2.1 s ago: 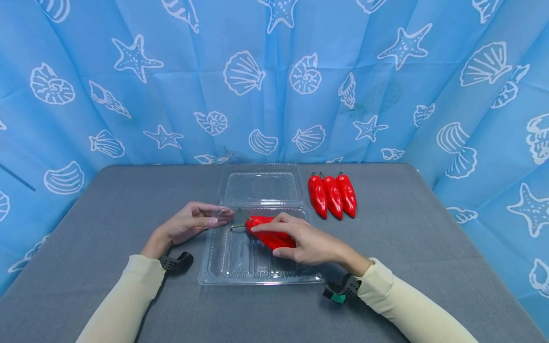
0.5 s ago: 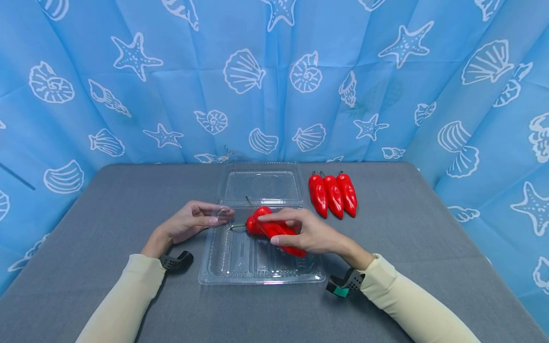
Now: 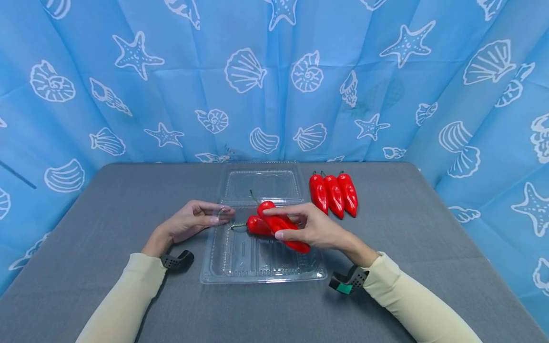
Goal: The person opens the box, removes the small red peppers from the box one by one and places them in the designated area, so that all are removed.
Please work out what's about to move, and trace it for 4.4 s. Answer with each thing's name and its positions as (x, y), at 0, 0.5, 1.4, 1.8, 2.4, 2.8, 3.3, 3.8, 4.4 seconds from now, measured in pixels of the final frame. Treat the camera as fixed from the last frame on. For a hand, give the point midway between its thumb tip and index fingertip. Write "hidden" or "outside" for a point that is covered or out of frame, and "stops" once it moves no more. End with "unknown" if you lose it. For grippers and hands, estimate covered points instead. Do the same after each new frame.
small red pepper: (283, 228) (291, 216) (316, 192) (323, 187) (335, 182) (343, 178) (353, 176) (360, 177) (365, 180)
right hand: (277, 224) (286, 213) (311, 187) (320, 180) (332, 173) (340, 168) (352, 167) (359, 167) (364, 170)

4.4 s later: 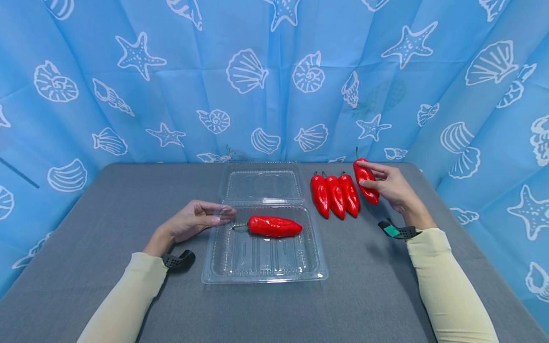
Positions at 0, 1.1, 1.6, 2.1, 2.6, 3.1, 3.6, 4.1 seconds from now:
small red pepper: (366, 181) (366, 191) (363, 193) (363, 193) (363, 193) (362, 193) (363, 197) (363, 197)
right hand: (365, 171) (364, 184) (364, 183) (367, 179) stops

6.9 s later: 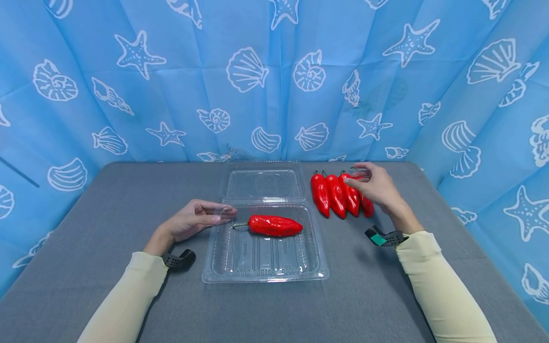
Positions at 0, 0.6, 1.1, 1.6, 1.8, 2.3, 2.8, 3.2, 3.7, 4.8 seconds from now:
right hand: (355, 174) (339, 179) (330, 182) (322, 185) (318, 188) (308, 196) (295, 206) (287, 215) (278, 225) (274, 225)

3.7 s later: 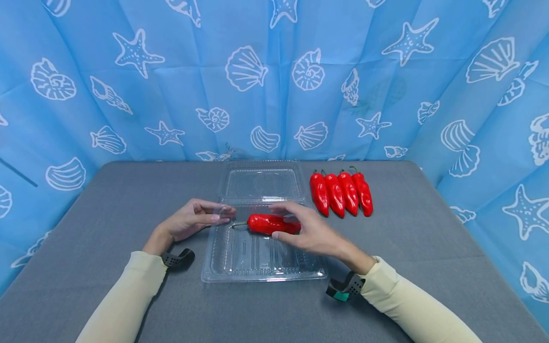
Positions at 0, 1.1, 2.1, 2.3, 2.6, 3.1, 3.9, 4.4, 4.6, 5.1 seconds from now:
small red pepper: (274, 225) (273, 224) (273, 237) (274, 242) stops
right hand: (277, 224) (273, 225) (269, 236) (269, 239) (271, 246) (271, 247) (267, 244) (269, 249) (269, 251) (269, 254)

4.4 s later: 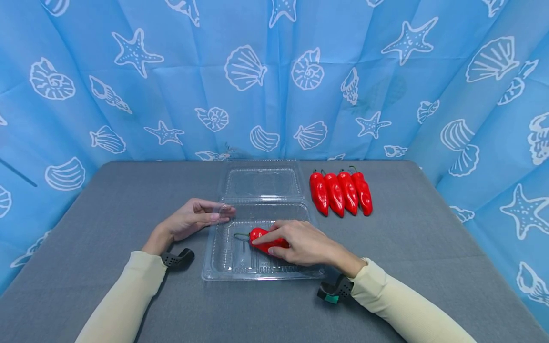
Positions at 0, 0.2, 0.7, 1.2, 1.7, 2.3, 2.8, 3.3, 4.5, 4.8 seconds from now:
small red pepper: (274, 244) (273, 244) (273, 245) (272, 245) (272, 238) (278, 226) (289, 211) (304, 197) (338, 176) (344, 173)
right hand: (268, 249) (268, 250) (269, 253) (268, 253) (267, 245) (276, 231) (288, 215) (303, 199) (337, 173) (343, 170)

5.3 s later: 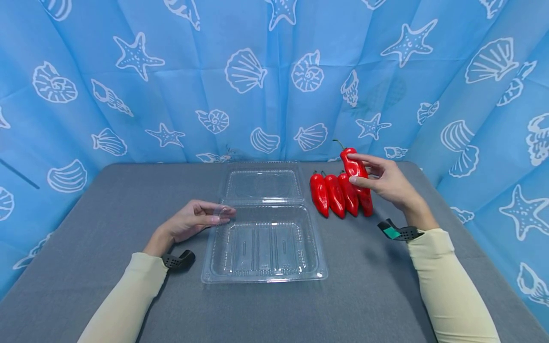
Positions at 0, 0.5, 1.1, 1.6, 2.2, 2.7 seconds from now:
small red pepper: (356, 172) (367, 172) (376, 176) (378, 184) (379, 190) hidden
right hand: (356, 167) (368, 166) (374, 170) (376, 176) (378, 182) unknown

